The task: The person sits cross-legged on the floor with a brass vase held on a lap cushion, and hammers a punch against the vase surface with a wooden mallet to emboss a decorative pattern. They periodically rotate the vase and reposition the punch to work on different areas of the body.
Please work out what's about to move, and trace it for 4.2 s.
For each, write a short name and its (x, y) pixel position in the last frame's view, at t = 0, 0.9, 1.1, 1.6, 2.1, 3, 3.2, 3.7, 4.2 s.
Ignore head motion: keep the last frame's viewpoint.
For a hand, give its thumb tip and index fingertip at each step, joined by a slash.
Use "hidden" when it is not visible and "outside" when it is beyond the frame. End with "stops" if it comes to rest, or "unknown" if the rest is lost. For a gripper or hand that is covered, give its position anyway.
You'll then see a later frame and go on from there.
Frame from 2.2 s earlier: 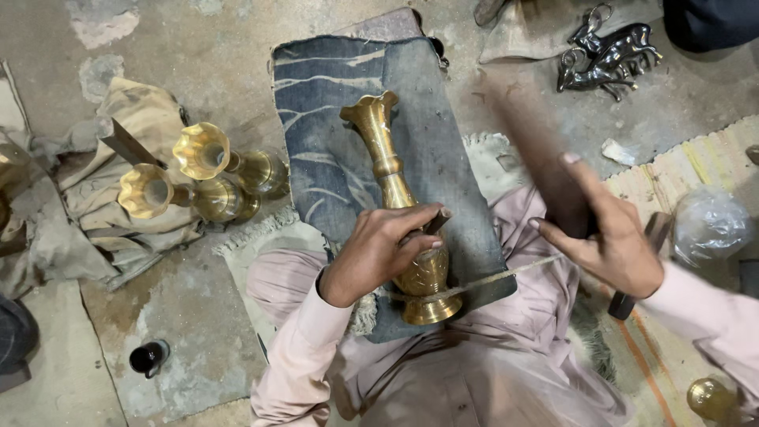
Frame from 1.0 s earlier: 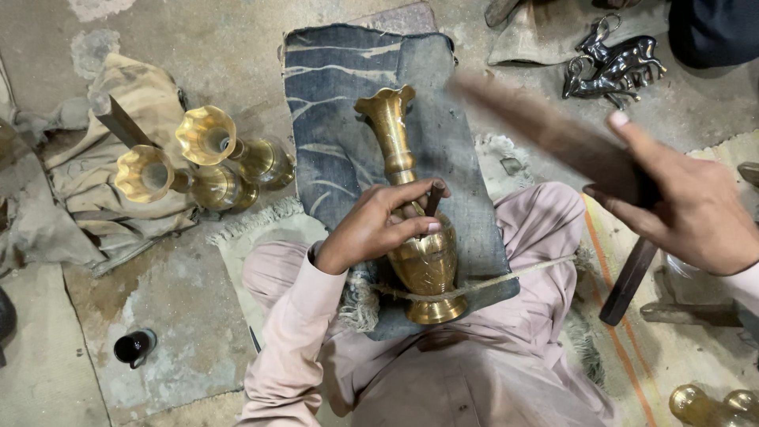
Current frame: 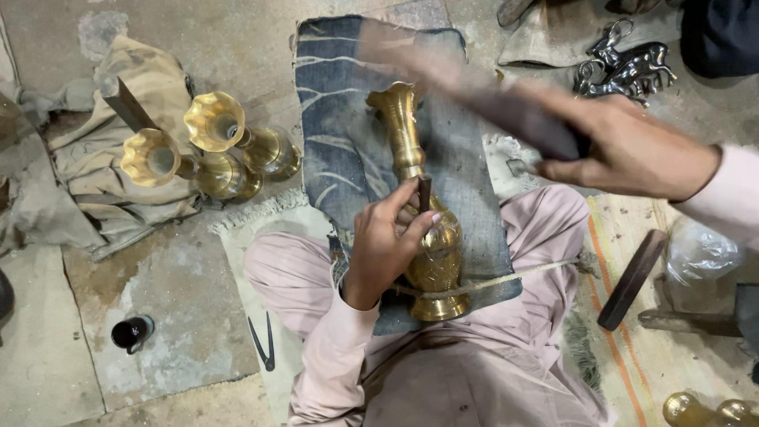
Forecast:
long flat wooden mallet: (489, 97) (433, 124) (429, 122) (455, 173) (472, 191) (519, 183) (564, 192) (571, 233) (680, 228)
small metal punch: (425, 196) (399, 214) (402, 222) (400, 227) (405, 233) (408, 229) (433, 222) (470, 227) (476, 236)
left hand: (435, 212)/(424, 179) (420, 219)/(408, 215) (422, 224)/(405, 207) (423, 229)/(403, 219) (429, 234)/(411, 230) (428, 235)/(416, 214) (448, 238)/(442, 205) (475, 249)/(491, 209) (468, 254)/(496, 221)
right hand: (532, 166)/(493, 91) (521, 158)/(452, 97) (512, 175)/(449, 88) (542, 166)/(466, 131) (552, 189)/(481, 135) (594, 231)/(591, 161) (546, 283)/(553, 255) (557, 284)/(583, 247) (611, 264)/(652, 249)

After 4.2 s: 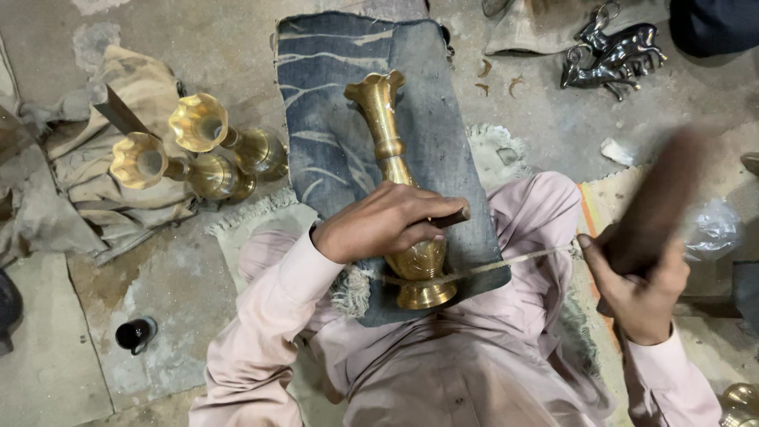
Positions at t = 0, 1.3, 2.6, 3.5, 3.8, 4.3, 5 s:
long flat wooden mallet: (655, 204) (515, 207) (465, 161) (489, 194) (462, 206) (461, 192) (456, 183)
small metal punch: (447, 219) (423, 223) (400, 225) (382, 238) (382, 254) (394, 233) (400, 229)
left hand: (440, 238)/(465, 204) (430, 233)/(432, 204) (410, 231)/(401, 215) (402, 233)/(385, 229) (400, 240)/(385, 235) (410, 230)/(400, 225) (412, 235)/(405, 228)
right hand: (588, 244)/(628, 227) (556, 229)/(551, 180) (526, 200)/(500, 118) (589, 187)/(504, 155) (576, 194)/(492, 156) (548, 186)/(491, 144) (531, 214)/(502, 135)

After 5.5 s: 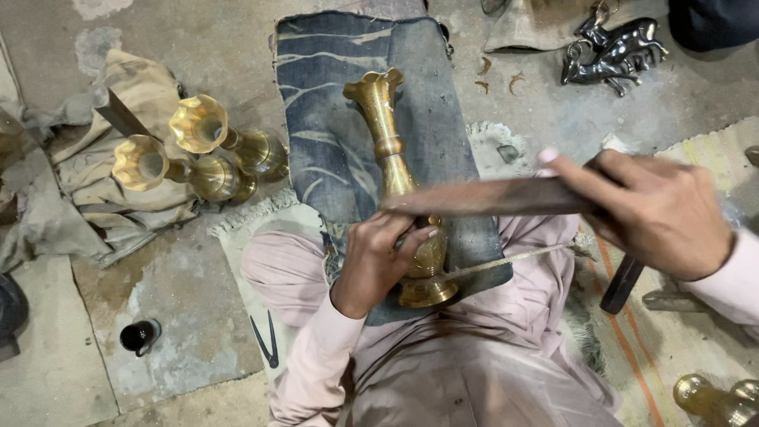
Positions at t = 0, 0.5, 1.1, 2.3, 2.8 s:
long flat wooden mallet: (504, 197) (539, 195) (682, 169) (531, 144) (467, 194)
small metal punch: (420, 222) (430, 211) (444, 220) (417, 221) (388, 243)
left hand: (431, 229)/(425, 206) (440, 229)/(441, 186) (438, 239)/(459, 204) (425, 229)/(423, 209) (411, 231)/(401, 222)
right hand: (576, 209)/(553, 157) (560, 241)/(574, 190) (588, 223)/(611, 207) (548, 209)/(570, 141) (548, 174)/(487, 154)

